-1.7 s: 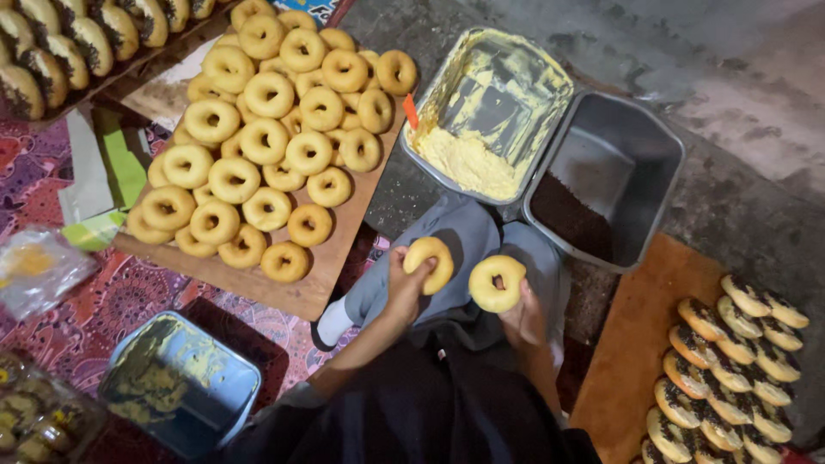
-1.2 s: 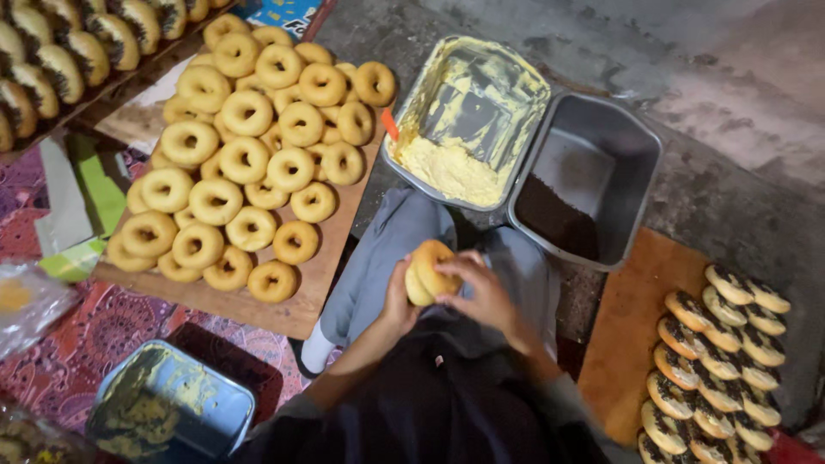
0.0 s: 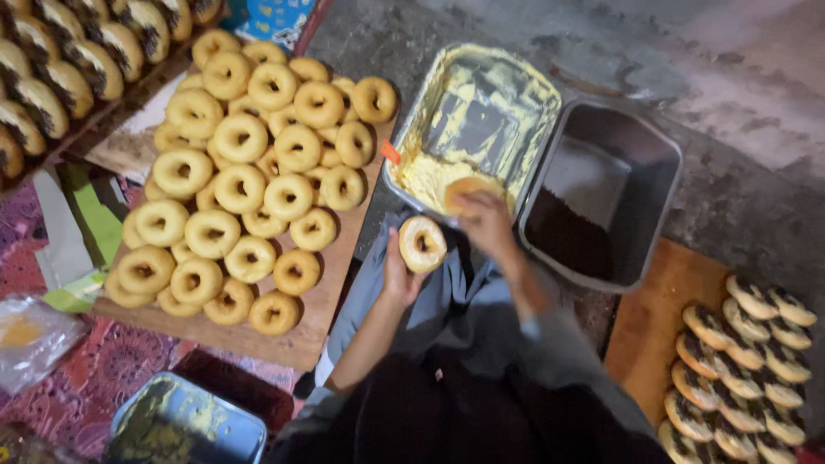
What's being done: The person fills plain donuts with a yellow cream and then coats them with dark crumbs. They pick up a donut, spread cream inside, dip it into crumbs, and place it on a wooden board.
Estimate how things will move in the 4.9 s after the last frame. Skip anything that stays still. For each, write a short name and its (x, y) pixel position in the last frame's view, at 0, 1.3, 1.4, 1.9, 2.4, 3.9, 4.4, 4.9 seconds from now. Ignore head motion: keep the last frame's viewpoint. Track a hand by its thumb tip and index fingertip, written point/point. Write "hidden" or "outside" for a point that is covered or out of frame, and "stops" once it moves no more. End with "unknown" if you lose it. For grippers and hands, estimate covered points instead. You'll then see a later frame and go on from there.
ring donut: (472, 196) (594, 246) (608, 261) (715, 304) stops
ring donut: (421, 244) (495, 265) (497, 264) (519, 270) (569, 247) (717, 279) stops
left hand: (391, 230)/(423, 224) (473, 244)/(499, 247) (474, 243)/(500, 246) (500, 247)/(526, 255) (501, 257)/(498, 257) (425, 334)/(415, 307) (415, 316)/(405, 294) (324, 241)/(305, 250)
right hand: (449, 224)/(451, 205) (609, 252)/(603, 239) (637, 269)/(626, 256) (744, 319)/(741, 322) (589, 245)/(582, 237) (693, 294)/(754, 286) (607, 263)/(630, 253) (529, 310)/(532, 299)

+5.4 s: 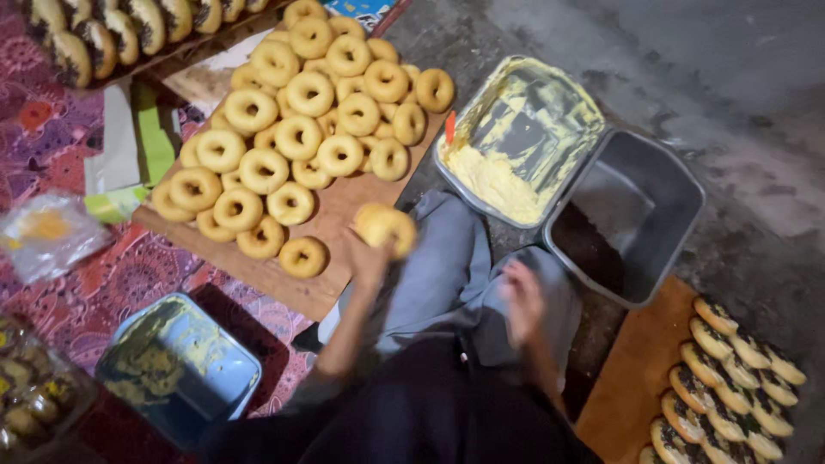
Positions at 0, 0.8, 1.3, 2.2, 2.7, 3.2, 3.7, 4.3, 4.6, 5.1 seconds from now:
golden-brown ring donut: (374, 224) (443, 210) (472, 243) (473, 240) (470, 248) (465, 256) (455, 257) (461, 242) (424, 208) (411, 198)
pale ring donut: (394, 235) (450, 226) (495, 253) (496, 252) (491, 262) (486, 272) (473, 274) (484, 247) (440, 203) (446, 210)
orange-handled spatula: (450, 128) (450, 128) (509, 141) (514, 169) (561, 198) (521, 201) (508, 209) (481, 154) (464, 120) (464, 120)
left hand: (400, 239)/(368, 226) (432, 217)/(428, 213) (466, 228)/(485, 227) (464, 224)/(484, 232) (464, 232)/(489, 229) (463, 241)/(499, 247) (452, 237)/(491, 263) (451, 228)/(468, 229) (411, 194)/(420, 192) (395, 194)/(397, 186)
right hand: (509, 291)/(512, 274) (444, 236)/(447, 213) (489, 151)/(495, 149) (522, 174)/(529, 185) (554, 217)/(553, 208) (526, 214)/(521, 207) (505, 225)/(506, 206) (452, 109)/(462, 78) (437, 216)/(448, 178) (442, 234)/(456, 178)

